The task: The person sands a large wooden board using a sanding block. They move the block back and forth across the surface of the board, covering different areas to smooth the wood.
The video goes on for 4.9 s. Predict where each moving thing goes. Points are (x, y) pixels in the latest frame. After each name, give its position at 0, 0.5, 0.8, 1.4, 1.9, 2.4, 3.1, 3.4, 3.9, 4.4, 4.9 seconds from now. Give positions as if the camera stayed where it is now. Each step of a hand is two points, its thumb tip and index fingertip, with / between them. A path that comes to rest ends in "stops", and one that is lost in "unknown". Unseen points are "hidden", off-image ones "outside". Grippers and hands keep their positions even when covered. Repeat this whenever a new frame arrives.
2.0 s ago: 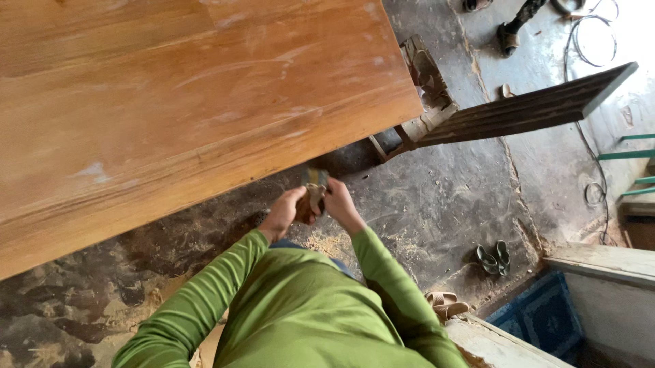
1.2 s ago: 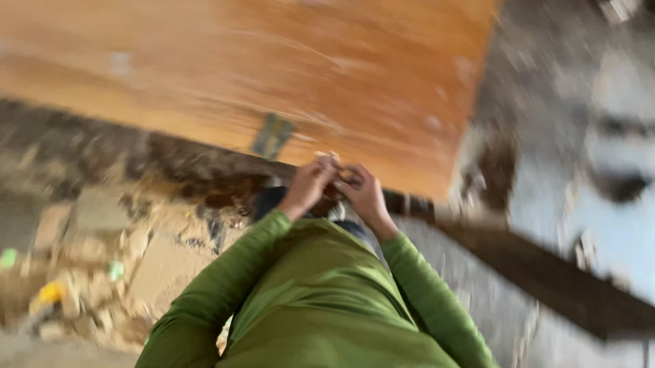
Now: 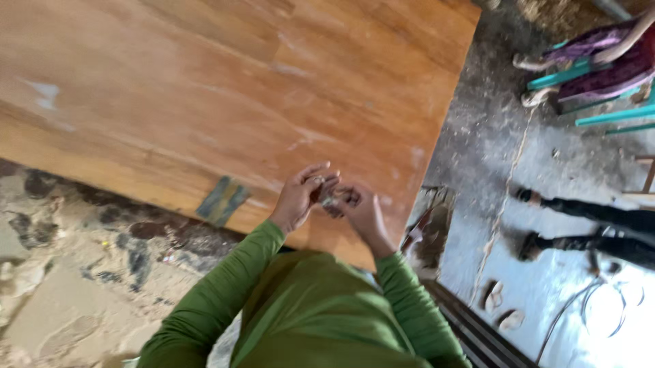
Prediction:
small worn brown sanding block: (331, 194) (403, 157) (416, 133) (417, 129) (399, 107) (381, 103) (383, 103) (383, 104) (372, 101) (379, 106) (371, 106)
left hand: (318, 178)/(327, 165) (381, 150)/(371, 140) (392, 154)/(375, 132) (384, 156)/(367, 135) (348, 132)/(327, 123) (337, 126)/(312, 121) stops
right hand: (333, 199)/(334, 190) (411, 156)/(398, 156) (427, 136)/(414, 132) (425, 128)/(414, 124) (407, 111)/(396, 99) (386, 118)/(375, 98) (389, 113)/(376, 98) (391, 113)/(378, 98) (381, 111)/(369, 99) (386, 113)/(373, 101) (381, 112)/(367, 100)

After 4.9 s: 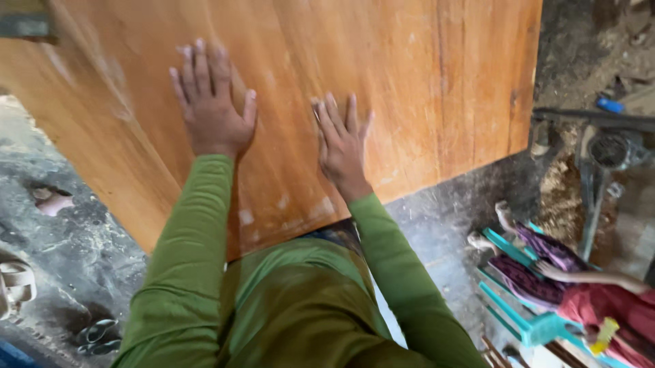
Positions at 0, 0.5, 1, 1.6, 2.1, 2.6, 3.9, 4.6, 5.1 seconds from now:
small worn brown sanding block: (320, 114) (328, 123) (326, 110) (333, 124) (332, 113) (329, 114) (332, 105) (332, 124) (342, 91)
right hand: (323, 132)/(322, 103) (329, 140)/(329, 111) (329, 132)/(328, 100) (332, 138)/(332, 108) (330, 135)/(331, 106) (330, 130)/(327, 103) (335, 128)/(333, 97) (335, 136)/(330, 106) (344, 108)/(344, 76)

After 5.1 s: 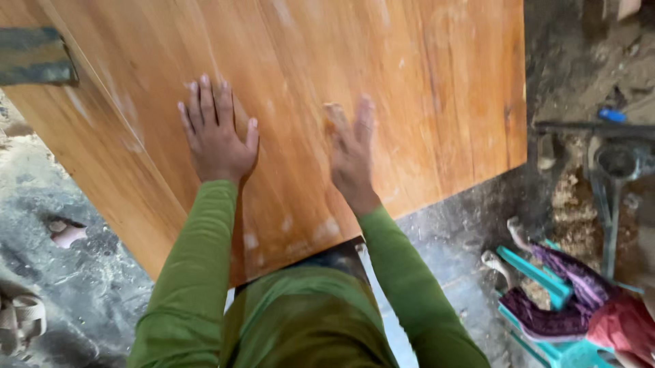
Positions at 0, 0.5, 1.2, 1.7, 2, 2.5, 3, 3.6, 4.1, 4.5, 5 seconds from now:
small worn brown sanding block: (335, 119) (354, 150) (334, 144) (331, 132) (328, 130) (332, 146) (322, 136) (323, 128) (349, 159) (343, 160) (355, 184)
right hand: (338, 133)/(335, 104) (355, 160)/(352, 136) (330, 157)/(329, 134) (329, 147)/(328, 125) (326, 144)/(326, 124) (331, 156)/(328, 133) (323, 156)/(322, 128) (325, 146)/(322, 120) (362, 158)/(352, 151) (356, 167)/(347, 155) (351, 184)/(359, 185)

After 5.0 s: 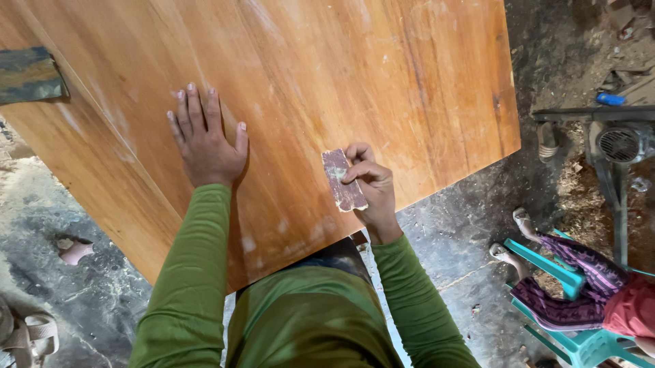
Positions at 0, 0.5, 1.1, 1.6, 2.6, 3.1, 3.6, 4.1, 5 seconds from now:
small worn brown sanding block: (343, 180) (341, 173) (340, 178) (326, 162) (317, 150) (313, 129) (318, 146) (317, 147) (444, 155)
left hand: (241, 125)/(210, 90) (241, 126)/(209, 90) (241, 126)/(209, 91) (239, 126)/(206, 90) (240, 124)/(206, 87) (240, 125)/(208, 90) (240, 126)/(208, 90) (240, 125)/(209, 89) (270, 132)/(235, 97)
right hand: (340, 180)/(347, 180) (361, 179)/(335, 160) (354, 193)/(339, 164) (331, 162)/(331, 164) (312, 167)/(307, 141) (309, 154)/(308, 124) (315, 166)/(312, 139) (312, 171)/(312, 140) (438, 169)/(451, 152)

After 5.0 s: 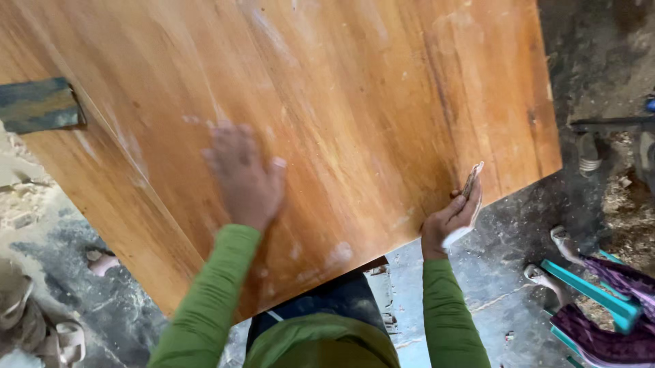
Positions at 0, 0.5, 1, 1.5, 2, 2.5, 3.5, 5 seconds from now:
small worn brown sanding block: (472, 181) (468, 178) (460, 178) (459, 189) (557, 239) outside (566, 130) (583, 126)
left hand: (279, 158)/(242, 123) (386, 177)/(397, 131) (316, 289)/(317, 249) (133, 213)/(85, 196) (442, 163)/(430, 120) (629, 246)/outside (503, 72)/(486, 39) (506, 74)/(492, 37)
right hand: (465, 196)/(480, 177) (459, 191)/(476, 174) (452, 187)/(468, 172) (451, 192)/(461, 170) (554, 243)/(563, 229) outside (566, 154)/(571, 124) (579, 151)/(589, 122)

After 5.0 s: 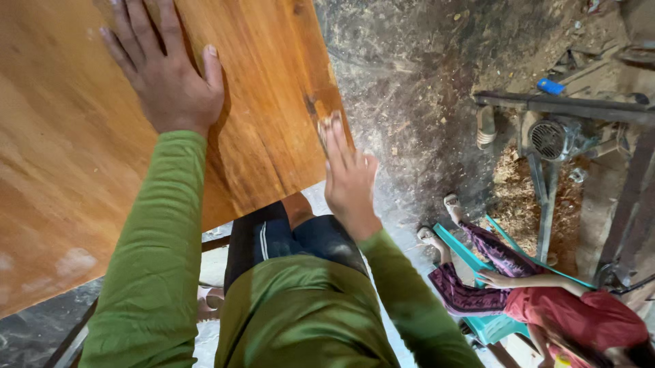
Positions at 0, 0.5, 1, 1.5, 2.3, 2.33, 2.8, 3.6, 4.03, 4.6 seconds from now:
small worn brown sanding block: (331, 131) (329, 122) (309, 156) (287, 157) (315, 156) (312, 147) (301, 68) outside outside outside
left hand: (210, 52)/outside (212, 51)/outside (210, 48)/outside (207, 55)/(161, 7) (209, 45)/outside (209, 46)/outside (200, 43)/outside (267, 37)/outside outside outside
right hand: (330, 161)/(331, 128) (330, 160)/(329, 126) (307, 181)/(304, 148) (296, 192)/(286, 160) (317, 186)/(313, 155) (316, 177)/(311, 144) (301, 113)/(299, 65) (311, 4)/outside outside outside

